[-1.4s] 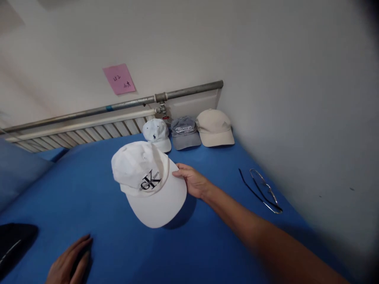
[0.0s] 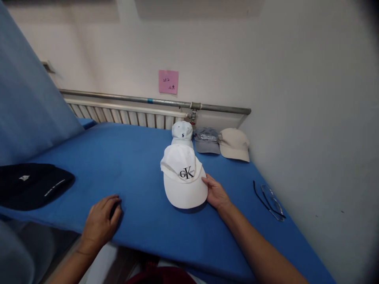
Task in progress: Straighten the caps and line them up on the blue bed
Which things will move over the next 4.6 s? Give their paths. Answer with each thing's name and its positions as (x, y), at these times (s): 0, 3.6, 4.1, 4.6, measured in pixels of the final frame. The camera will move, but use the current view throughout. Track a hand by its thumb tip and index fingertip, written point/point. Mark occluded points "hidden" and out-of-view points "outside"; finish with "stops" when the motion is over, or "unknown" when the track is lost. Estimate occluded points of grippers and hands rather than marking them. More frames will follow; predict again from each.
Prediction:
white CK cap: (184, 174) (177, 173) (177, 177) (172, 178)
right hand: (200, 178)/(200, 173) (193, 179)/(194, 174) (192, 179)/(192, 174) (191, 181)/(191, 175)

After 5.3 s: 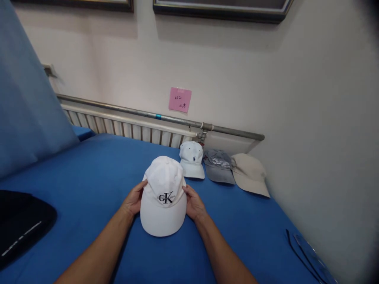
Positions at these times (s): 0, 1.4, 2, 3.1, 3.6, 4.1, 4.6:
white CK cap: (164, 196) (167, 200) (168, 206) (170, 210) (172, 209) (168, 213) (160, 203)
right hand: (182, 187)/(184, 187) (188, 179)/(183, 178) (187, 178)/(179, 178) (202, 175)/(178, 179) (207, 173)/(172, 176) (196, 173)/(179, 175) (184, 179)/(183, 182)

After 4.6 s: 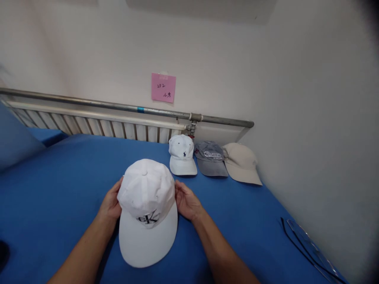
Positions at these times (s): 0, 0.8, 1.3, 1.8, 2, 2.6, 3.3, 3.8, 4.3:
white CK cap: (147, 211) (121, 190) (139, 154) (150, 144) (149, 147) (149, 150) (150, 153) stops
right hand: (174, 180)/(172, 183) (151, 208)/(152, 205) (151, 174)/(154, 174) (153, 160)/(158, 161) (154, 162)/(159, 164) (155, 166)/(158, 166) (156, 173)/(158, 168) (143, 184)/(140, 180) (147, 183)/(144, 178)

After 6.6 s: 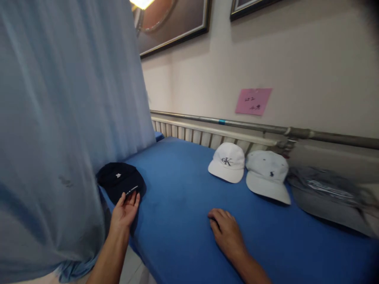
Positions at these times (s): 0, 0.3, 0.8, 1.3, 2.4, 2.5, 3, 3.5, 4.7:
black cap with buckle strap: (121, 181) (164, 173) (284, 264) (252, 223) (235, 224) (234, 224) (240, 238) (230, 271) (229, 280)
left hand: (126, 195)/(125, 192) (162, 200)/(160, 194) (218, 201)/(220, 190) (222, 194)/(225, 196) (227, 235)/(225, 236) (227, 236)/(225, 240) (213, 234)/(214, 234) (193, 248)/(199, 252) outside
right hand: (212, 219)/(206, 219) (221, 220)/(216, 215) (299, 246)/(281, 231) (270, 225)/(266, 219) (251, 225)/(251, 225) (250, 226)/(251, 225) (266, 254)/(262, 240) outside outside

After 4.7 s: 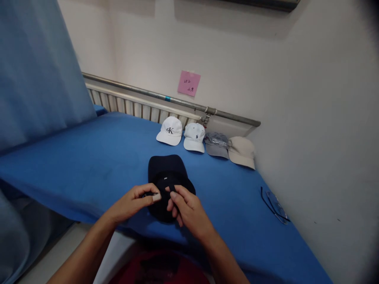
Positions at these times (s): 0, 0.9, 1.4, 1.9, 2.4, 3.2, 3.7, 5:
left hand: (159, 197)/(158, 201) (153, 197)/(153, 199) (154, 197)/(154, 198) (154, 198)/(154, 199) (154, 197)/(155, 196) stops
right hand: (170, 193)/(164, 192) (164, 201)/(161, 204) (162, 200)/(162, 204) (162, 200)/(161, 205) (161, 199)/(160, 204) (159, 200)/(159, 201) (156, 200)/(157, 201) (160, 202)/(158, 194)

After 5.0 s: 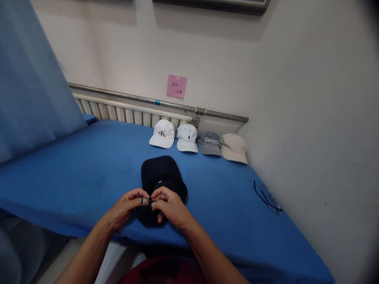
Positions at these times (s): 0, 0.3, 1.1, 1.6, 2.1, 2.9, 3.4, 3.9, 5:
left hand: (148, 199)/(148, 198) (148, 200)/(147, 197) (148, 202)/(146, 197) (148, 201)/(146, 198) (139, 202)/(140, 207) (153, 225)/(152, 220) (152, 211)/(153, 218) (157, 206)/(157, 214) (158, 204)/(155, 214)
right hand: (154, 205)/(152, 198) (153, 204)/(151, 197) (153, 204)/(151, 197) (155, 204)/(153, 199) (160, 210)/(153, 203) (159, 212)/(151, 207) (153, 219)/(148, 209) (160, 211)/(156, 208) (158, 220)/(158, 216)

